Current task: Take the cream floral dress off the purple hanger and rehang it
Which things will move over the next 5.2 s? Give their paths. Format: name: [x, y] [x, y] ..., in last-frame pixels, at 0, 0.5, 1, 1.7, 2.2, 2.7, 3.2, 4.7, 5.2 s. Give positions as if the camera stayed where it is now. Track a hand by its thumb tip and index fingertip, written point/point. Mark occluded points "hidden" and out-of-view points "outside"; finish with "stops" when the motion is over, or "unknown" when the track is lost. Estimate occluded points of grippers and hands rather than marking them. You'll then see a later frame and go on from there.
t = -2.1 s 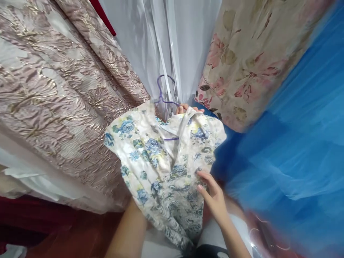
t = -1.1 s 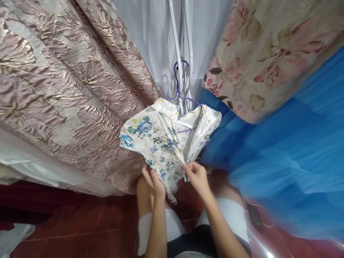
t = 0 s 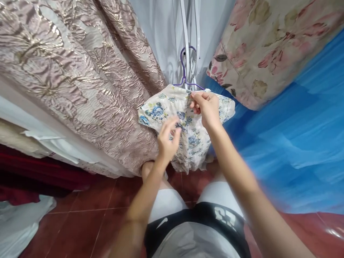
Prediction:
cream floral dress: [186, 128] [180, 120] [185, 128] [206, 163] [210, 135] [185, 126] [184, 126] [190, 125] [185, 130]
left hand: [180, 128]/[181, 121] [165, 64]/[162, 72] [137, 115]/[141, 119] [202, 155]/[200, 145] [186, 147]/[181, 149] [138, 110]/[142, 109] [154, 97]/[153, 88] unknown
right hand: [190, 91]/[190, 100] [184, 114]/[186, 119] [189, 136]/[190, 139] [207, 140]/[206, 144] [215, 86]/[221, 91] [202, 92]/[210, 97] [215, 105]/[221, 112] [188, 180]/[183, 155] [190, 168]/[183, 160]

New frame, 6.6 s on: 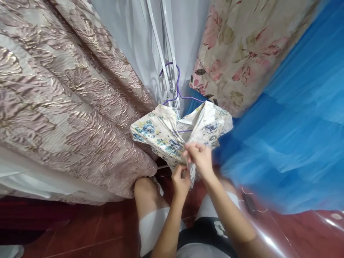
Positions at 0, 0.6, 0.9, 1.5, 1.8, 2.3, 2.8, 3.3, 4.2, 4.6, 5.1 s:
cream floral dress: [181, 138] [181, 144] [180, 145] [182, 143] [198, 151] [199, 185] [193, 165] [168, 151] [171, 154] [170, 157] [187, 144]
left hand: [188, 168]/[189, 172] [172, 127]/[174, 117] [176, 104]/[176, 107] [129, 132]/[131, 131] [172, 145]/[175, 144] [209, 163]/[209, 158] [155, 159]/[157, 162] [126, 129]/[131, 127] [134, 119]/[137, 124] [156, 116]/[158, 113] [153, 119]/[150, 123]
right hand: [185, 143]/[185, 152] [185, 113]/[186, 121] [180, 119]/[182, 127] [180, 153]/[184, 158] [189, 160]/[192, 165] [205, 165]/[200, 172] [213, 131]/[213, 130] [191, 130]/[190, 134] [192, 145]/[186, 146] [194, 147]/[186, 148] [220, 116]/[215, 114]

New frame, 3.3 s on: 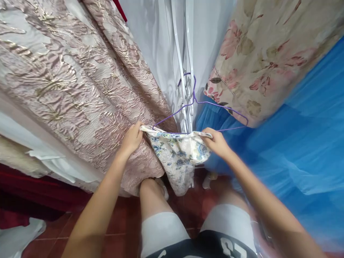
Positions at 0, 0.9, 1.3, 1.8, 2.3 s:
cream floral dress: [178, 154] [181, 157] [180, 160] [198, 150] [199, 149]
left hand: [143, 130]/[147, 128] [151, 121]/[152, 126] [171, 120]/[172, 117] [168, 122]/[165, 126] [170, 126]/[169, 128]
right hand: [203, 136]/[202, 139] [203, 151]/[196, 151] [204, 154]/[197, 153] [235, 125]/[229, 122] [232, 118]/[230, 118]

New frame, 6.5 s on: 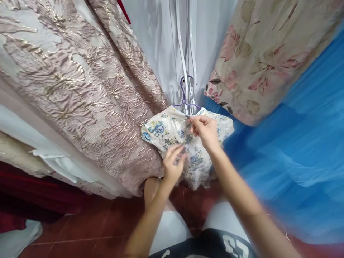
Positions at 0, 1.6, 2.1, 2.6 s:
cream floral dress: [188, 142] [206, 161] [210, 187] [195, 186]
left hand: [185, 154]/[185, 148] [191, 166]/[193, 158] [206, 192]/[199, 190] [193, 175]/[200, 173]
right hand: [188, 115]/[188, 124] [203, 163]/[204, 170] [227, 161]/[230, 169] [210, 173]/[199, 168]

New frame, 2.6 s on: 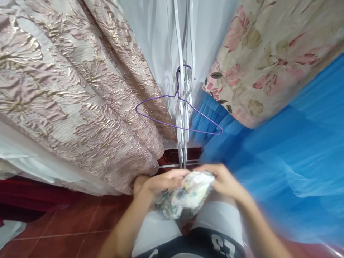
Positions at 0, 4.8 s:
cream floral dress: [185, 195] [181, 151]
right hand: [203, 180]/[192, 174] [221, 120]/[233, 133]

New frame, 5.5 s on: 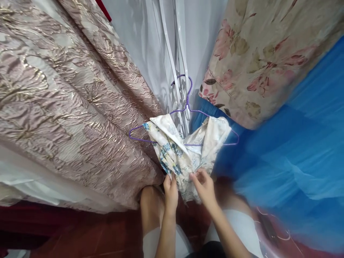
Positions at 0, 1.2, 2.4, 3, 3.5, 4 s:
cream floral dress: [185, 156] [192, 152] [192, 154] [189, 151] [195, 162] [194, 148]
left hand: [175, 173]/[177, 172] [196, 190]/[198, 194] [181, 108]/[184, 110] [148, 150]/[151, 153] [177, 177]/[181, 177] [181, 187]/[184, 189]
right hand: [190, 173]/[194, 176] [191, 175]/[194, 183] [190, 136]/[192, 142] [191, 168]/[193, 173] [199, 157]/[198, 153] [175, 175]/[170, 168]

